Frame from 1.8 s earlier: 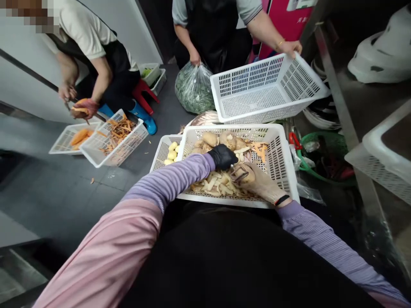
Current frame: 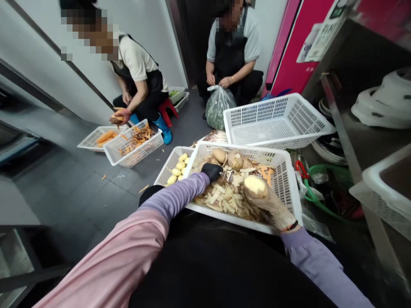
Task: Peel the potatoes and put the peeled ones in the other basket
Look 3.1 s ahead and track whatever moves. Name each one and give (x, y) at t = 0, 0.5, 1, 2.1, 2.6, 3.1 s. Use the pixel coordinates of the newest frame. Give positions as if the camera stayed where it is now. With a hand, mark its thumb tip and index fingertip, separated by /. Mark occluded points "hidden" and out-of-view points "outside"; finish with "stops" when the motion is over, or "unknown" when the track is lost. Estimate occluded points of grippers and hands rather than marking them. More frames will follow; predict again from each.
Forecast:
metal vegetable peeler: (225, 174) (234, 174) (245, 185) (240, 177) (251, 181) (236, 177)
large partly peeled potato: (256, 185) (262, 182) (266, 186) (264, 188) (267, 187) (269, 188)
left hand: (224, 171)/(226, 172) (224, 179)/(225, 176) (239, 187)/(239, 185) (230, 178)/(231, 177) (239, 178)/(240, 176) (233, 174)/(233, 173)

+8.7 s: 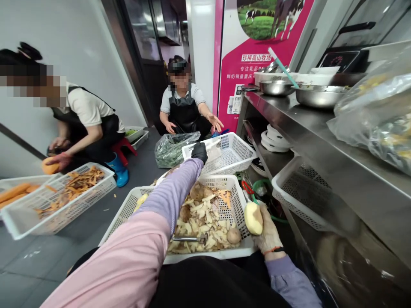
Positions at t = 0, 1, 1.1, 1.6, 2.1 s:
metal vegetable peeler: (191, 240) hidden hidden (200, 213) (215, 213)
large partly peeled potato: hidden (221, 230) (225, 228) (226, 218) hidden
small white fine-mesh basket: (205, 153) (206, 135) stops
left hand: (205, 154)/(205, 145) (191, 244)/(195, 237) (191, 244)/(196, 237) (196, 213)/(188, 224) (211, 204)/(203, 209)

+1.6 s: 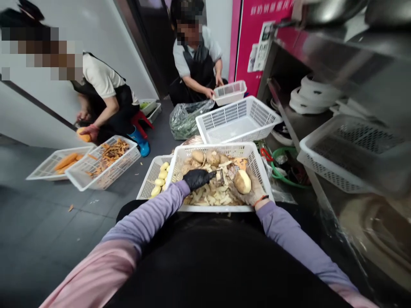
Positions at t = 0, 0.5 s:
metal vegetable peeler: (217, 175) (231, 177)
left hand: (213, 176)/(206, 185) (227, 170)/(219, 174)

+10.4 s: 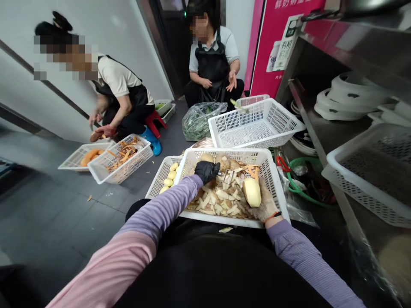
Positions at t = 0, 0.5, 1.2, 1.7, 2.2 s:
metal vegetable peeler: (223, 172) (242, 187) (227, 176) (226, 170) (243, 182)
left hand: (219, 164)/(211, 171) (234, 171)/(224, 174) (224, 164)/(215, 170) (225, 164)/(217, 168) (231, 166)/(222, 169)
right hand: (255, 178)/(247, 180) (247, 183)/(242, 187) (253, 180)/(248, 183) (248, 181)/(241, 184) (254, 180)/(245, 179)

